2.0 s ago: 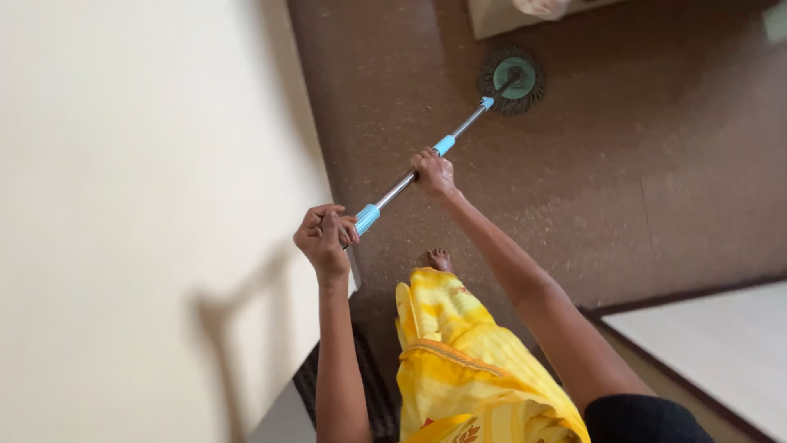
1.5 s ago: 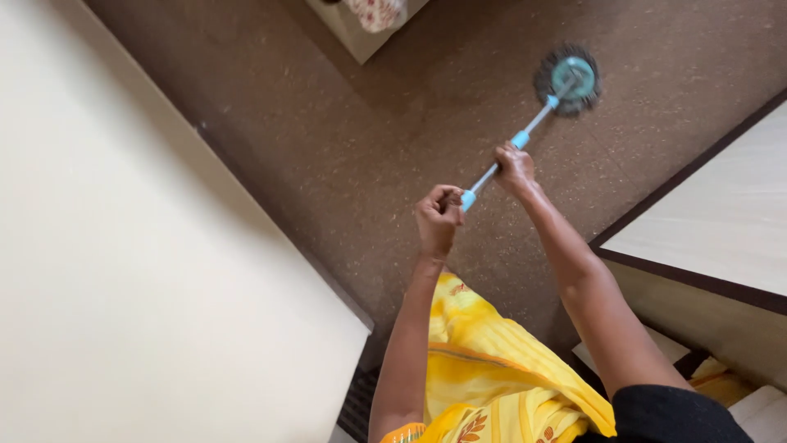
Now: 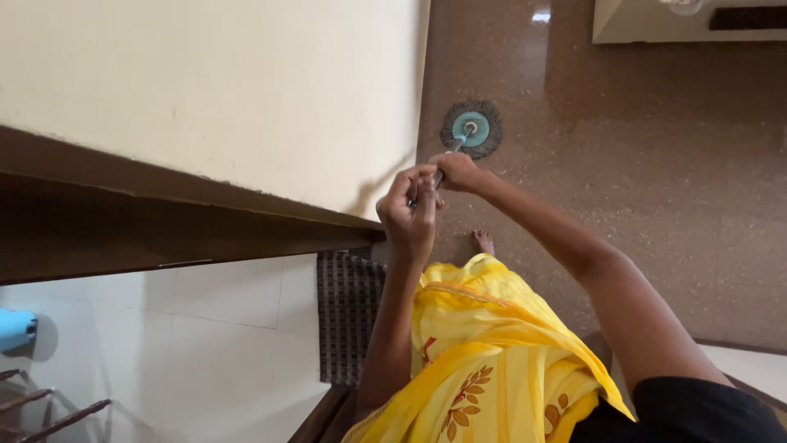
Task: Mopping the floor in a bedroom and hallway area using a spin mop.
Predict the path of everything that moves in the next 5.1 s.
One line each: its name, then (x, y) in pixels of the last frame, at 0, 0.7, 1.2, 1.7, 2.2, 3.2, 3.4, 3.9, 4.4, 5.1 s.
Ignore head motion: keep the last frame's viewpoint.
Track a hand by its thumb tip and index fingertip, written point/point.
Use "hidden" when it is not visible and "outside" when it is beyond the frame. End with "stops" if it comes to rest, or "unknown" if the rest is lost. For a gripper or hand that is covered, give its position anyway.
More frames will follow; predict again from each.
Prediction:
spin mop with teal head and steel handle: (460, 143) (518, 104) (661, 169) (674, 246) (665, 186) (630, 278) (644, 307) (629, 342) outside outside
dark brown wooden door: (322, 418) (322, 418) (322, 418) (322, 418) (322, 418) (322, 418) (322, 418) (322, 418) outside outside
left hand: (428, 179)/(431, 171) (422, 32)/(433, 53) (616, 71)/(613, 95) (683, 152)/(679, 164) (719, 22)/(718, 27) (653, 163)/(651, 170) (685, 208)/(682, 216) (748, 259)/(745, 268) outside outside
right hand: (433, 184)/(431, 175) (462, 116)/(462, 112) (598, 163)/(603, 163) (609, 228)/(615, 232) (592, 161)/(591, 164) (583, 260)/(588, 259) (594, 281)/(600, 282) (601, 295)/(607, 302) outside outside

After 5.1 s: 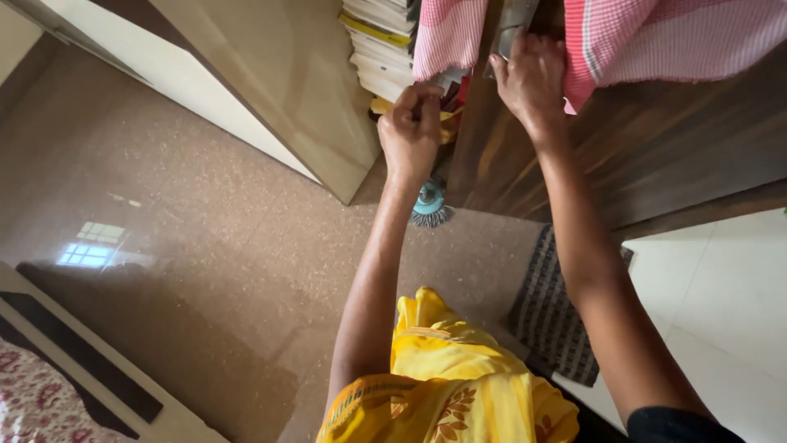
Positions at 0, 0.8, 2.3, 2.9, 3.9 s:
spin mop with teal head and steel handle: (428, 197) hidden (373, 261) (351, 277) (468, 242)
dark brown wooden door: (627, 148) (536, 238) (621, 311) stops
left hand: (430, 95)/(435, 90) (406, 239)/(409, 230) (397, 273)/(405, 263) (289, 322)/(295, 315) (400, 245)/(409, 244)
right hand: (491, 56)/(519, 29) (564, 229)/(588, 210) (481, 310)/(481, 295) (340, 289)/(344, 287) (444, 250)/(446, 248)

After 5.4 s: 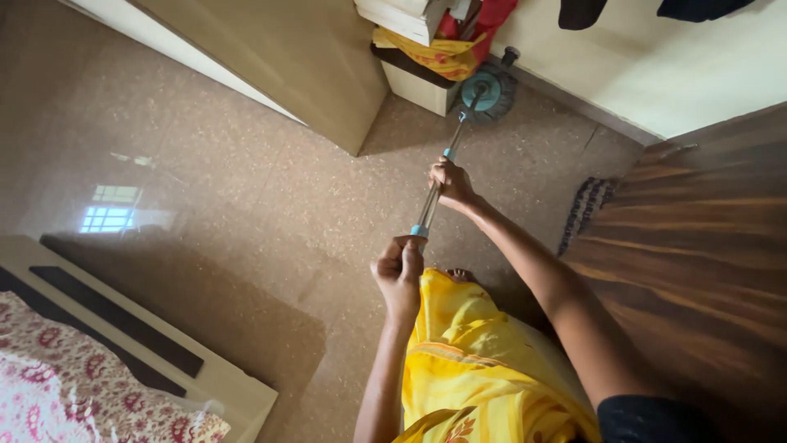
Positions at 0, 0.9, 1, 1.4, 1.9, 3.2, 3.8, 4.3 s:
spin mop with teal head and steel handle: (449, 153) (358, 307) (368, 308) (457, 302) (417, 321) (468, 409) (410, 420) (403, 431)
dark brown wooden door: (695, 252) (695, 252) (695, 252) (695, 252) (695, 252) (699, 288) (560, 264) (525, 229)
left hand: (411, 242)/(422, 242) (238, 423)/(254, 431) (250, 417)/(265, 425) (355, 348)/(367, 357) (312, 414)/(323, 409) (679, 407)/(718, 410) (418, 327)/(442, 326) (421, 344)/(445, 343)
right hand: (429, 179)/(436, 179) (355, 298)/(358, 298) (364, 301)/(369, 301) (439, 293)/(445, 290) (397, 304)/(403, 302) outside (623, 197)/(663, 199) (504, 148)/(530, 140)

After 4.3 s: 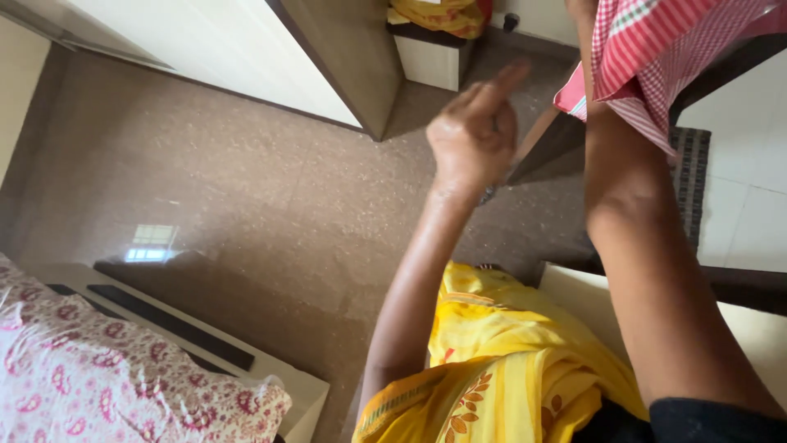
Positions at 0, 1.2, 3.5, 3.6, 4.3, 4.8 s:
spin mop with teal head and steel handle: (487, 193) (495, 172) (479, 91) (501, 82) (579, 169) (549, 209)
dark brown wooden door: (553, 135) (619, 174) outside stops
pink and red checked towel: (658, 55) outside outside outside outside hidden
left hand: (494, 98)/(518, 62) (617, 75)/(656, 43) outside outside (709, 180)/(672, 142) (738, 260)/(703, 241)
right hand: (528, 8)/outside (668, 126)/(672, 133) (435, 118)/(421, 114) (441, 82)/(436, 81) (527, 189)/(523, 188) (523, 231)/(519, 231)

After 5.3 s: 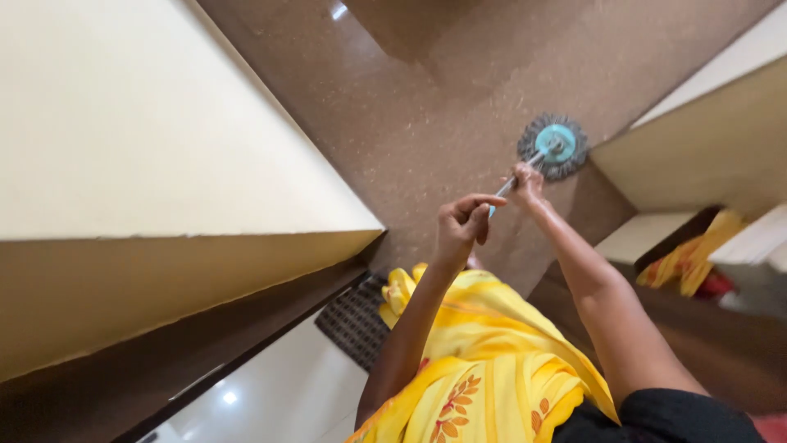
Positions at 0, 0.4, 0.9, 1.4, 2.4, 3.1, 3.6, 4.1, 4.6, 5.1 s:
spin mop with teal head and steel handle: (529, 165) (480, 136) (372, 186) (410, 203) (455, 162) (356, 201) (415, 232) (489, 183) (380, 186) (350, 196)
left hand: (482, 203)/(498, 202) (464, 197)/(479, 193) (385, 261)/(392, 252) (361, 286)/(369, 278) (438, 218)/(448, 212) (371, 243)/(355, 227) (420, 277)/(410, 259) (469, 220)/(469, 209) (425, 211)/(422, 203) (289, 163)/(262, 150)
right hand: (501, 178)/(515, 178) (463, 163)/(467, 158) (382, 212)/(377, 203) (403, 213)/(401, 211) (430, 190)/(434, 182) (385, 220)/(377, 216) (415, 248)/(417, 239) (450, 200)/(451, 191) (391, 174)/(390, 173) (105, 38)/(81, 9)

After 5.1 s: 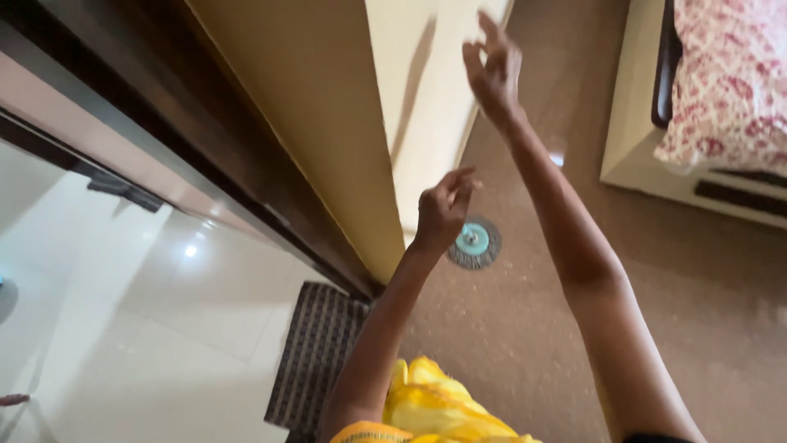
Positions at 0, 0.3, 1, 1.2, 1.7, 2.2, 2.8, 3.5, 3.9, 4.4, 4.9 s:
spin mop with teal head and steel handle: (469, 237) (461, 235) (455, 237) (462, 247) (422, 283) (413, 305) (413, 291) (402, 378) (390, 420) (334, 396) (223, 291)
left hand: (468, 184)/(465, 163) (464, 192)/(469, 182) (453, 217)/(457, 205) (458, 239)/(464, 224) (405, 325)/(410, 317) (375, 336)/(382, 335) (367, 313)/(371, 316) (336, 357)/(335, 364) (313, 417)/(311, 423) (245, 382)/(241, 389) (124, 269)/(121, 277)

